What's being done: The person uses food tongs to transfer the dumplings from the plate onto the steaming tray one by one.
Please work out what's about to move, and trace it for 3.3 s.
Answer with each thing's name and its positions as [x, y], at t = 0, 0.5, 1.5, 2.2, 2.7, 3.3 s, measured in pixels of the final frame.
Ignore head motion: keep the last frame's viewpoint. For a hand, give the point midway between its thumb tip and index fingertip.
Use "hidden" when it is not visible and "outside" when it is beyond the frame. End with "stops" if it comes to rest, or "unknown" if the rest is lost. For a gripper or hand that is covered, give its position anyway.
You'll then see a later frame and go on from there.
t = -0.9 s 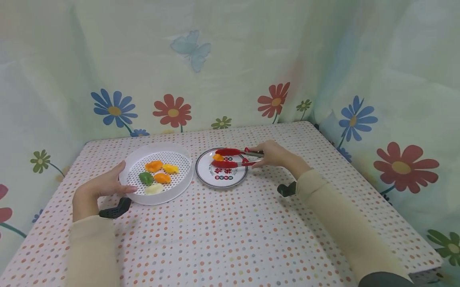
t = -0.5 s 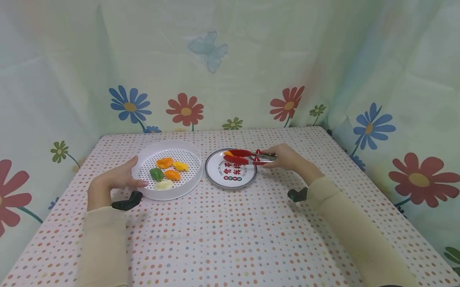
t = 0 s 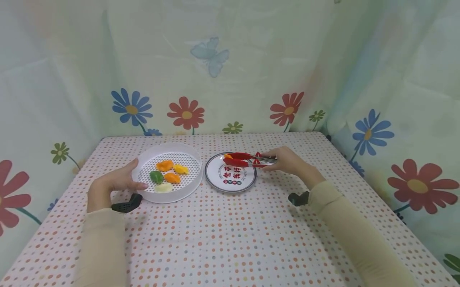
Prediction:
red and steel food tongs: [249, 160] [236, 155] [197, 159] [201, 156] [237, 157] [241, 172]
orange dumpling: [228, 157] [213, 153] [179, 159] stops
right hand: [272, 163] [257, 158] [215, 163] [219, 160] [257, 163] [264, 177]

